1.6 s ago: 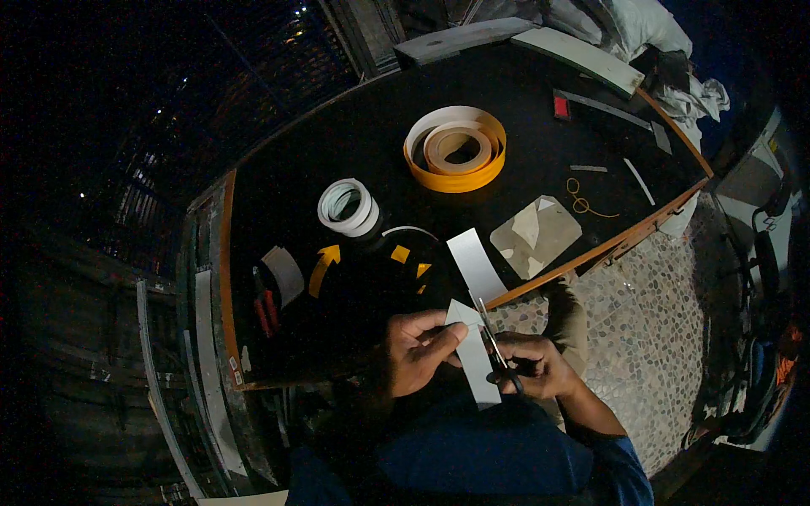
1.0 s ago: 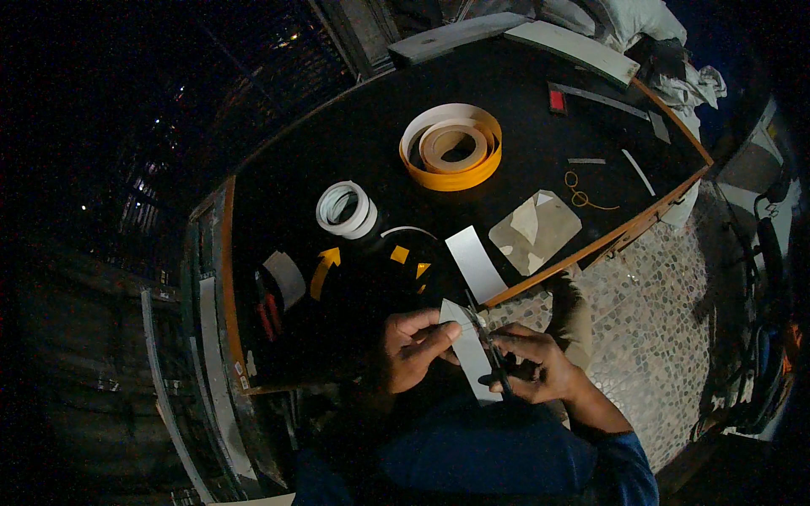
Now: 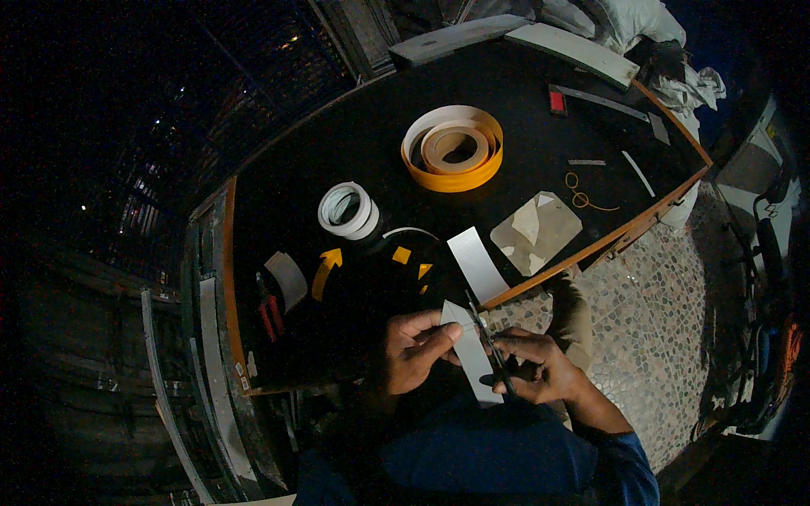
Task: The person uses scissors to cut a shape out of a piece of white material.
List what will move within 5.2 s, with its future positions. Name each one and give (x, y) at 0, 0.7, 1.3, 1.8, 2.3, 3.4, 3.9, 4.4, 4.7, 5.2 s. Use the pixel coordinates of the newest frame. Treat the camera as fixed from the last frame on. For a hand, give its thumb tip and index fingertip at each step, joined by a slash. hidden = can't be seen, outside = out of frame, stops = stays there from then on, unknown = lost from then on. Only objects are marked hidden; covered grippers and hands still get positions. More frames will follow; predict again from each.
white arrow-shaped cutout: (472, 353) (472, 352) (473, 341) (480, 343) (490, 335) (489, 336) (490, 335) (481, 333) stops
black-handled scissors: (491, 350) (491, 351) (516, 333) (523, 328) (529, 320) (507, 342) (510, 342) (504, 339) stops
left hand: (456, 328)/(467, 326) (456, 329)/(467, 326) (441, 313)/(466, 304) (442, 313)/(472, 285) (469, 310)/(470, 304) (484, 325)/(469, 283) (491, 338)/(469, 277) (483, 335)/(459, 278) stops
right hand: (498, 389)/(489, 344) (502, 385)/(492, 344) (494, 377)/(496, 344) (497, 374)/(497, 341) (516, 359)/(510, 327) (501, 385)/(494, 342) (505, 387)/(497, 340) (503, 377)/(498, 329) stops

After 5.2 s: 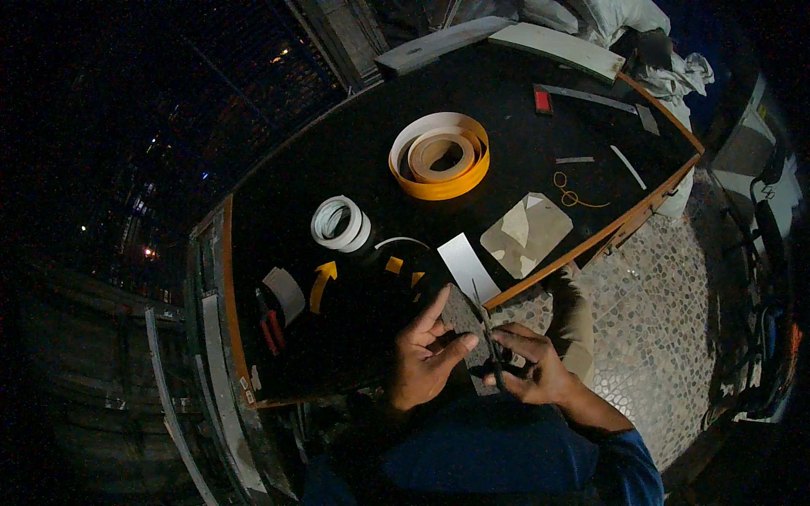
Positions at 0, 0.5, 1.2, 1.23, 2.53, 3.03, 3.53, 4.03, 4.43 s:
white arrow-shaped cutout: (472, 338) (472, 338) (474, 338) (474, 338) (434, 344) (439, 347) (446, 318) (467, 301) (479, 289)
black-handled scissors: (490, 342) (492, 342) (493, 343) (493, 342) (541, 238) (540, 201) (538, 214) stops
left hand: (474, 338)/(449, 286) (476, 338)/(450, 288) (477, 340)/(451, 289) (477, 339)/(451, 288) (415, 296)/(463, 285) (423, 334)/(468, 277) (445, 315)/(444, 255) (462, 300)/(435, 245) (434, 285)/(416, 249)
right hand: (498, 380)/(489, 334) (500, 380)/(491, 335) (500, 381)/(491, 337) (500, 381)/(491, 337) (558, 266)/(553, 250) (552, 213)/(549, 208) (499, 336)/(495, 340) (485, 349)/(481, 346) (502, 325)/(501, 325)

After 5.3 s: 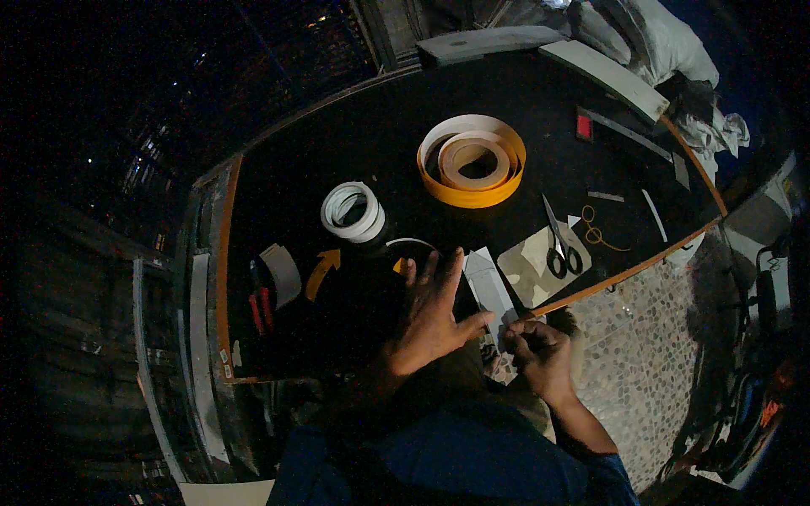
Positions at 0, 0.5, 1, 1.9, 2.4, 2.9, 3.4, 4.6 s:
left hand: (488, 317)/(457, 248) (487, 318)/(459, 252) (484, 316)/(461, 254) (485, 318)/(470, 268) unknown
right hand: (513, 340)/(510, 334) (518, 332)/(513, 325) (517, 330)/(513, 326) (517, 334)/(513, 327) (517, 332)/(515, 314) (495, 335)/(495, 314) (500, 340)/(499, 320) (504, 343)/(497, 321)

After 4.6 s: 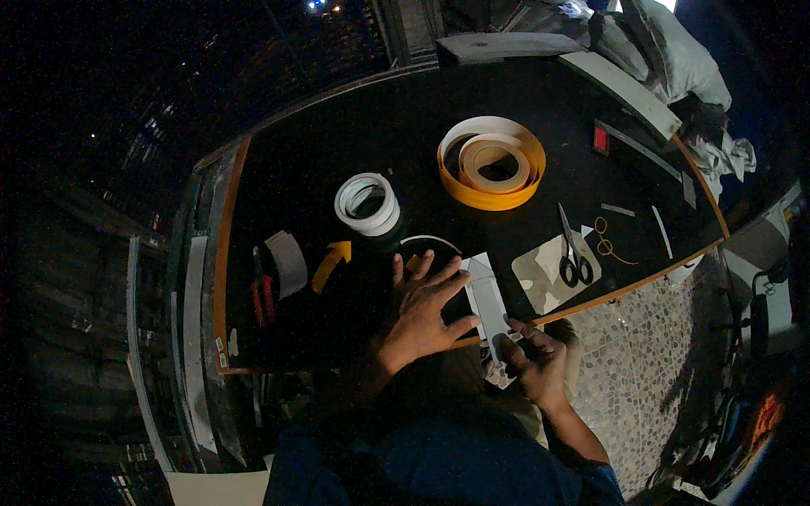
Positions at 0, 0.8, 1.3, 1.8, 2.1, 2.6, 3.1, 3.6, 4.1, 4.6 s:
right hand: (510, 347)/(505, 324) (508, 346)/(504, 324) (508, 347)/(504, 322) (504, 345)/(504, 323) (503, 344)/(503, 324) (685, 423)/(696, 393) (632, 492)/(660, 472) (666, 418)/(696, 389) (493, 365)/(509, 342) (495, 352)/(508, 333)

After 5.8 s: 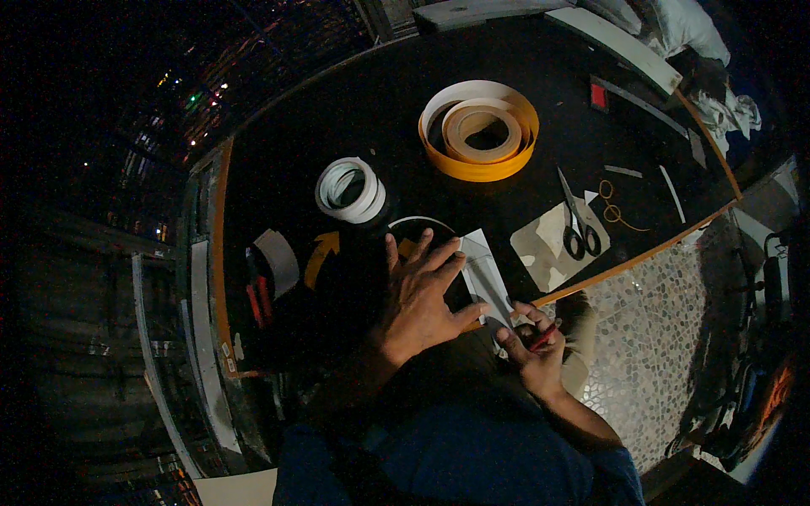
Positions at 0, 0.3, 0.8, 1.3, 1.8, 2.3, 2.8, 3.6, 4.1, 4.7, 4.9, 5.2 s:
red pen: (540, 339) (609, 316) (541, 247) (531, 250) (531, 251) (521, 249) (539, 257) (550, 276) (538, 282) (546, 284) (539, 288) (534, 291)
right hand: (506, 331)/(513, 309) (574, 331)/(567, 310) (516, 250)/(511, 237) (512, 255)/(502, 243) (506, 255)/(499, 243) (501, 253)/(490, 237) (525, 263)/(513, 248) (524, 281)/(518, 265) (519, 288)/(509, 264) (524, 284)/(520, 267) (516, 284)/(511, 269) (515, 289)/(506, 273)

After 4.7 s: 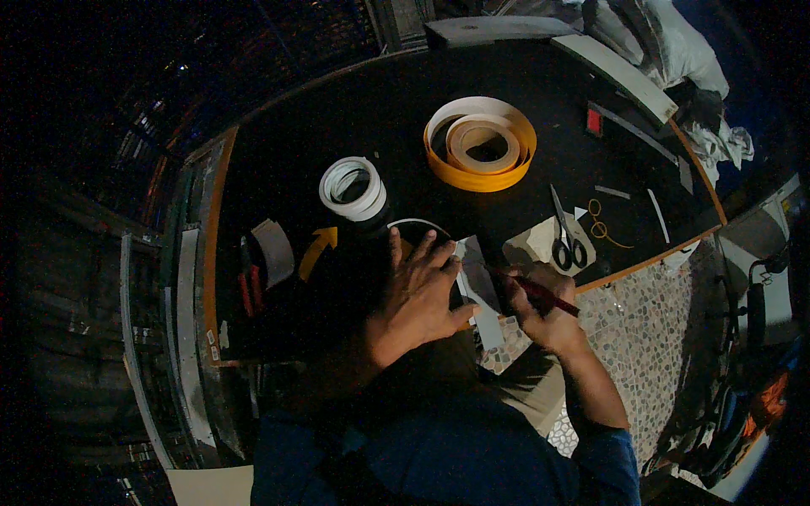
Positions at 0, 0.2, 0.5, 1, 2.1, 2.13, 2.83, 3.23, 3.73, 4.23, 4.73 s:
red pen: (535, 291) (528, 294) (524, 296) (545, 338) (493, 308) (492, 308) (529, 299) (528, 282) (503, 304) (491, 313) (496, 310)
left hand: (471, 308)/(453, 261) (471, 308)/(453, 260) (469, 307)/(452, 262) (472, 306)/(453, 260) (483, 327)/(468, 269) (483, 327)/(468, 270) (480, 317)/(457, 264) (476, 316)/(455, 264) stops
right hand: (514, 290)/(511, 273) (506, 289)/(502, 274) (505, 294)/(498, 278) (516, 335)/(514, 315) (470, 311)/(466, 285) (470, 312)/(466, 285) (505, 299)/(498, 284) (499, 286)/(496, 274) (480, 301)/(482, 282) (474, 306)/(471, 283) (473, 300)/(472, 286)

